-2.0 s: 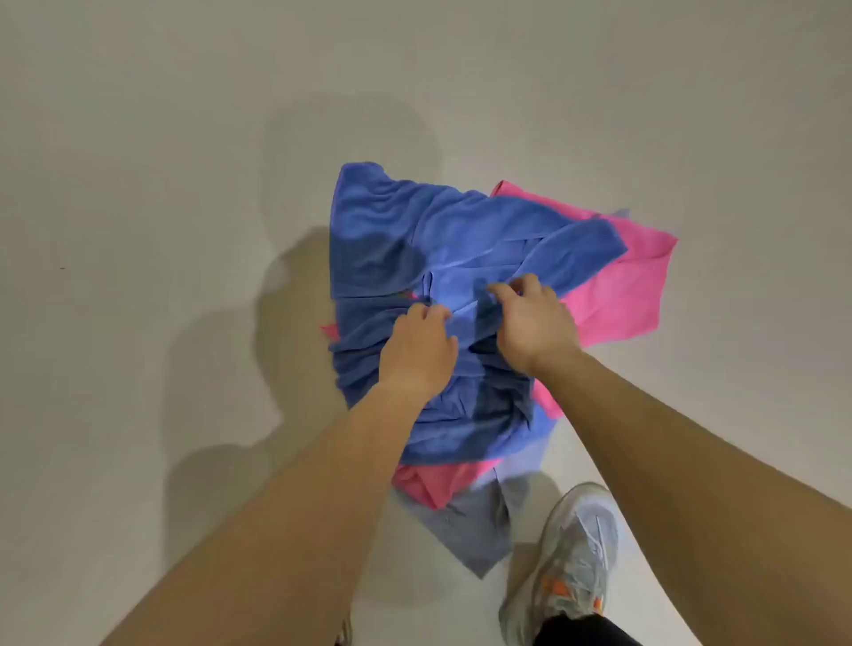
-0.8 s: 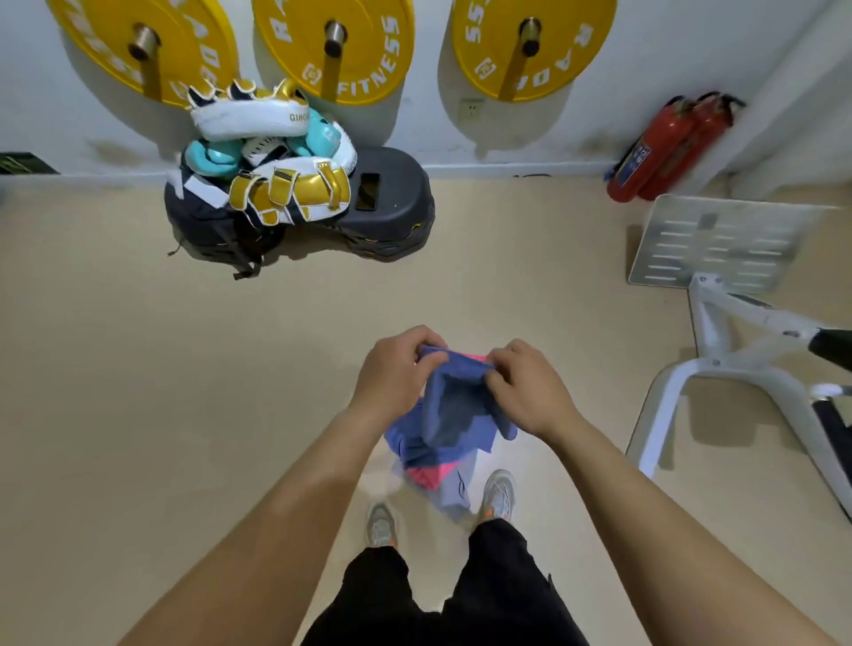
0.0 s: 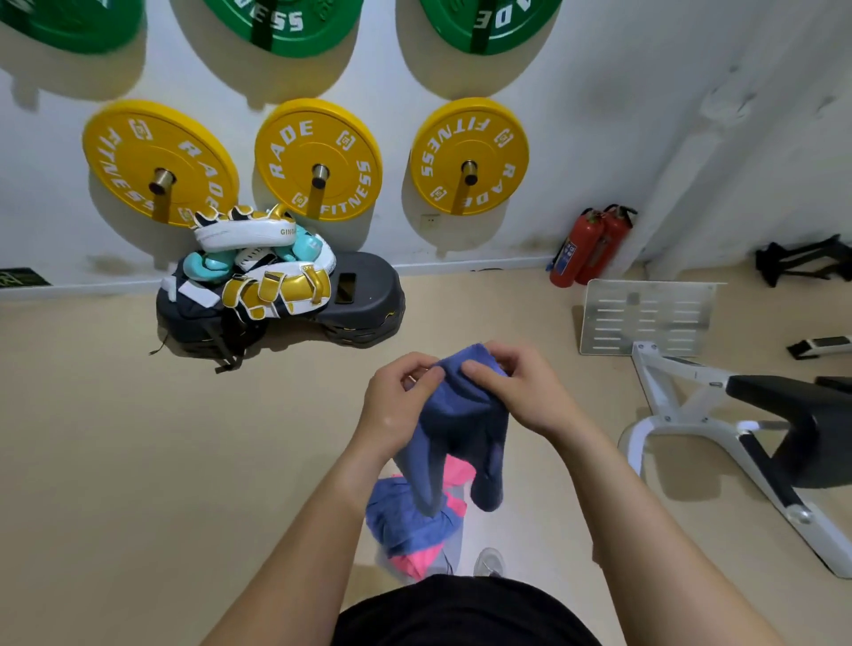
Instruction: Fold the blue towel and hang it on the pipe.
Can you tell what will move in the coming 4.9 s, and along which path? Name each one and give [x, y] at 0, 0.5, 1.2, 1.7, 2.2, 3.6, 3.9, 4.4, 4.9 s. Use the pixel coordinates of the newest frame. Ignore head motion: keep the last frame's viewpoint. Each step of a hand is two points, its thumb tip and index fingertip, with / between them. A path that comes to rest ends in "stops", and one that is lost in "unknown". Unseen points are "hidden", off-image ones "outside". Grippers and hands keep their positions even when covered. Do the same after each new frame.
blue towel: [457, 420] [483, 350] [454, 415] [469, 374] [460, 412] [486, 431] [486, 433] [468, 443] [490, 416]
left hand: [437, 370]/[444, 371] [423, 387]/[417, 400] [433, 379]/[439, 381] [427, 358]/[439, 362] [422, 394]/[427, 396] [464, 410]/[480, 391] [473, 398]/[474, 394] [463, 392]/[465, 396] [465, 411]/[473, 397]
right hand: [465, 363]/[470, 381] [538, 259]/[531, 277] [456, 369]/[451, 370] [503, 359]/[497, 329] [467, 361]/[464, 363] [489, 397]/[486, 393] [488, 394]/[481, 392] [479, 404]/[477, 400] [490, 350]/[479, 353]

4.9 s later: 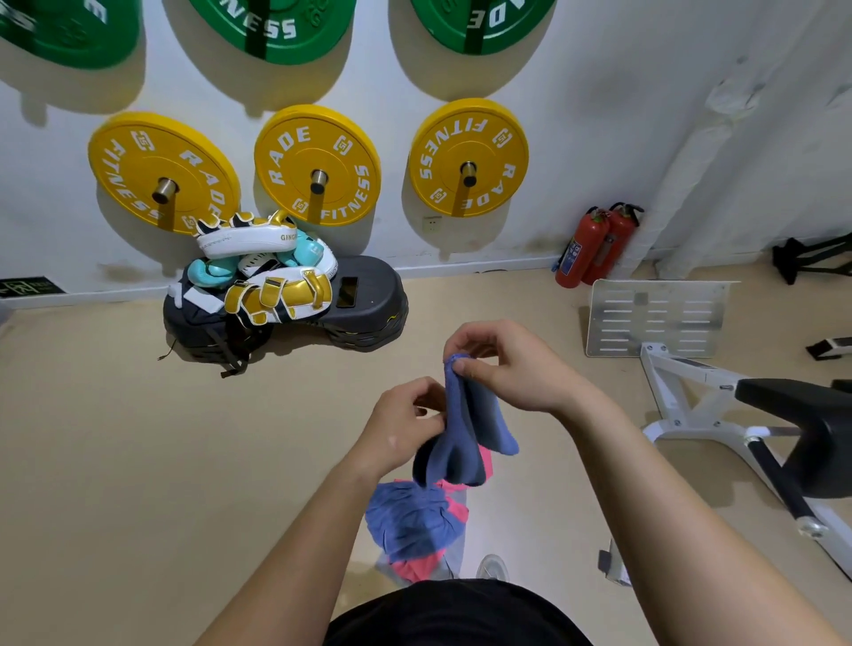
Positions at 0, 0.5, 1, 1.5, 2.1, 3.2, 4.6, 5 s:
blue towel: [463, 429] [451, 395] [456, 417] [452, 404] [454, 406] [449, 423] [434, 433] [434, 443]
left hand: [442, 422]/[450, 408] [364, 454]/[377, 447] [354, 416]/[359, 407] [353, 369]/[361, 385] [360, 377]/[363, 391] [432, 409]/[452, 390] [380, 409]/[377, 413] [383, 420]/[379, 422]
right hand: [461, 361]/[448, 365] [512, 323]/[506, 327] [547, 363]/[541, 364] [555, 370]/[549, 375] [564, 359]/[557, 362] [453, 402]/[450, 396] [453, 415]/[441, 412] [452, 418]/[439, 415]

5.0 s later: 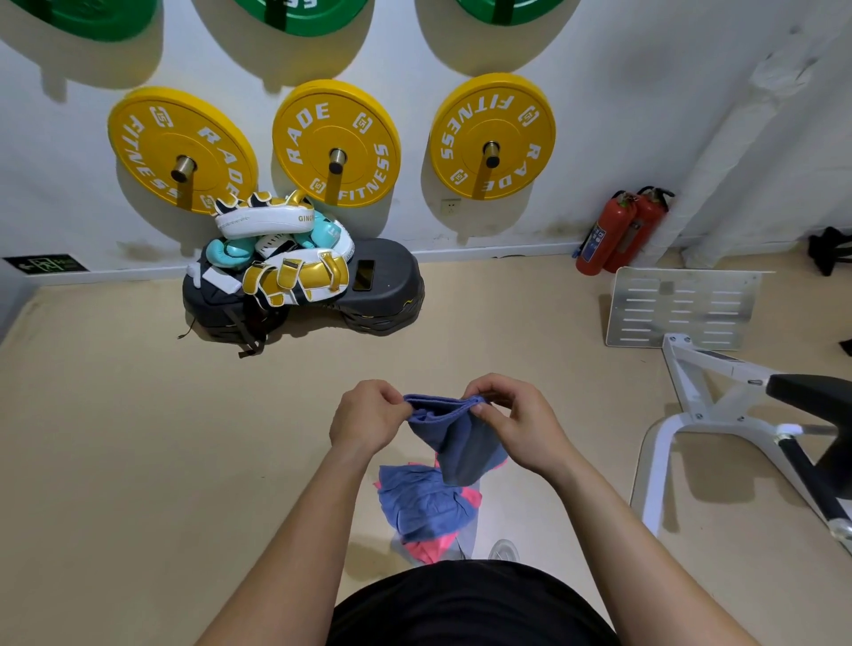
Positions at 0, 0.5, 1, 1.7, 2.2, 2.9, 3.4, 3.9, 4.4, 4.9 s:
blue towel: [459, 433] [445, 430] [462, 432] [465, 415] [460, 387] [507, 350] [494, 310] [470, 336] [478, 380] [470, 358]
left hand: [406, 407]/[402, 409] [384, 426]/[382, 423] [395, 415]/[394, 406] [424, 390]/[423, 385] [462, 349]/[459, 340] [482, 375]/[470, 370] [415, 368]/[406, 354] [358, 295]/[358, 314] [465, 340]/[471, 353] [475, 356]/[467, 352]
right hand: [480, 408]/[467, 405] [486, 410]/[472, 410] [502, 398]/[491, 401] [509, 372]/[504, 369] [464, 368]/[481, 358] [462, 293]/[503, 276] [563, 200]/[578, 235] [581, 290]/[576, 327] [489, 358]/[486, 370] [480, 389]/[450, 349]

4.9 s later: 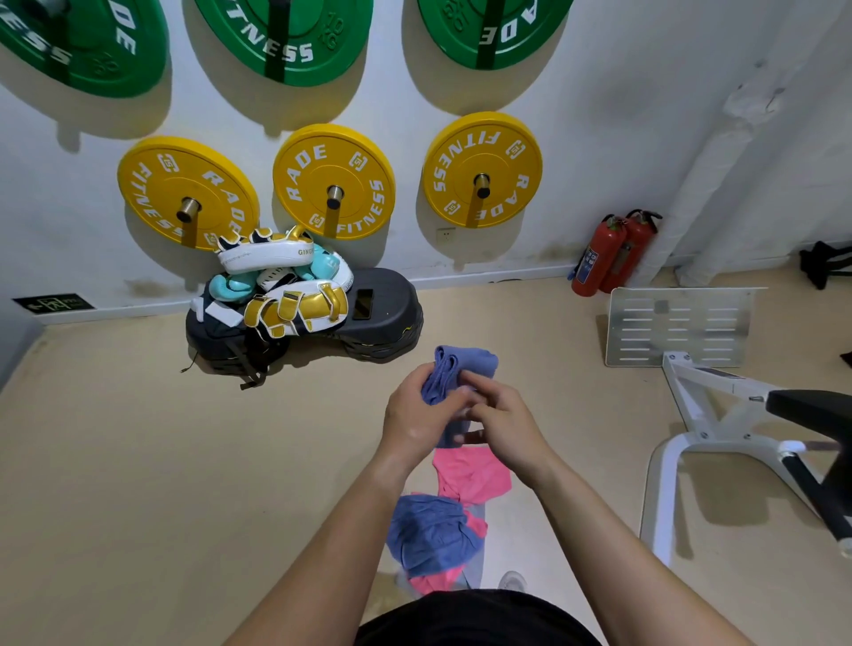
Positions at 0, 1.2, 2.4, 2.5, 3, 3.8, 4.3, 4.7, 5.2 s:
blue towel: [459, 386] [432, 405] [752, 121] [760, 104] [787, 81] [774, 102] [772, 110] [777, 104] [779, 106]
left hand: [464, 385]/[457, 380] [391, 370]/[392, 387] [722, 102]/[721, 109] [733, 85]/[730, 93] [759, 68]/[757, 81] [746, 101]/[748, 107] [743, 119]/[744, 121] [752, 101]/[748, 96] [779, 103]/[772, 101]
right hand: [470, 417]/[440, 379] [476, 370]/[480, 390] [772, 116]/[782, 114] [783, 99]/[791, 98] [816, 75]/[811, 80] [787, 105]/[786, 103] [786, 108]/[790, 105] [781, 97]/[788, 105] [779, 103]/[779, 116]

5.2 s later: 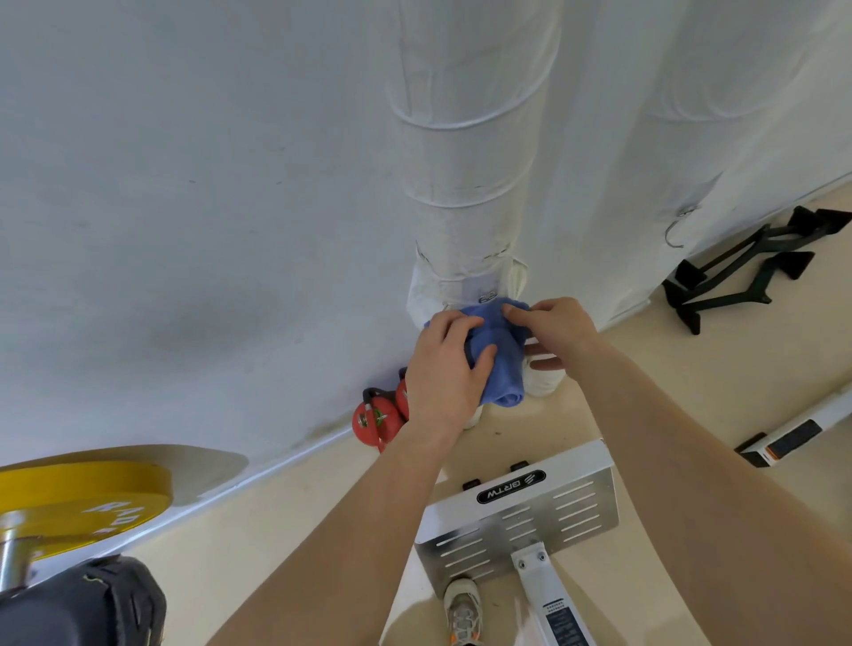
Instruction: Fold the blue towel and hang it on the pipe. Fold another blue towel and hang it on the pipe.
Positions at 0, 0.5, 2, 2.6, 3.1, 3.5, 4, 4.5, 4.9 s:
left hand: [489, 343]/[480, 322] [479, 347]/[474, 319] [484, 355]/[472, 324] [482, 354]/[472, 324] [409, 367]/[396, 329] [278, 502]/[275, 448] outside outside outside
right hand: [503, 308]/[516, 327] [523, 323]/[539, 289] [525, 345]/[510, 307] [516, 339]/[509, 314] [526, 359]/[513, 320] [427, 484]/[429, 436] outside outside outside

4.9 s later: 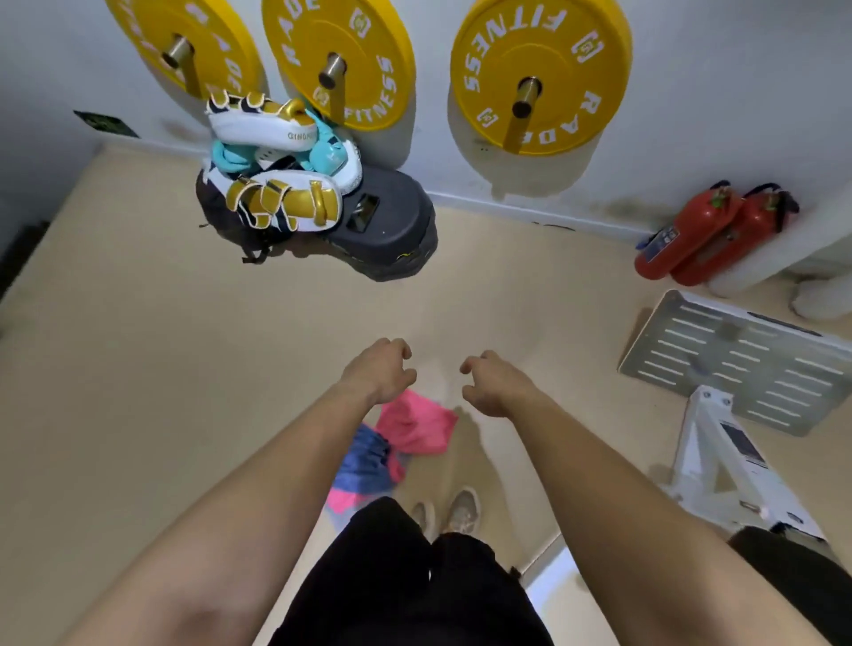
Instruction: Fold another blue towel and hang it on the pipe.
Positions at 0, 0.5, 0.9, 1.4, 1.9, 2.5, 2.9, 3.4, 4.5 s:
blue towel: [365, 462] [365, 462] [365, 462] [354, 452] [335, 454] [251, 506] [204, 540] [230, 525] [317, 520]
left hand: [411, 371]/[404, 354] [298, 467]/[291, 469] [294, 513]/[292, 505] [341, 489]/[336, 480] [319, 496]/[317, 484] [206, 520]/[221, 498] [135, 543]/[133, 539] [131, 548]/[126, 531] [259, 539]/[247, 544]
right hand: [471, 385]/[465, 366] [361, 455]/[364, 444] [334, 489]/[337, 484] [371, 464]/[380, 456] [341, 484]/[332, 486] [218, 508]/[193, 508] [174, 535]/[156, 545] [120, 509]/[104, 547] [279, 522]/[273, 524]

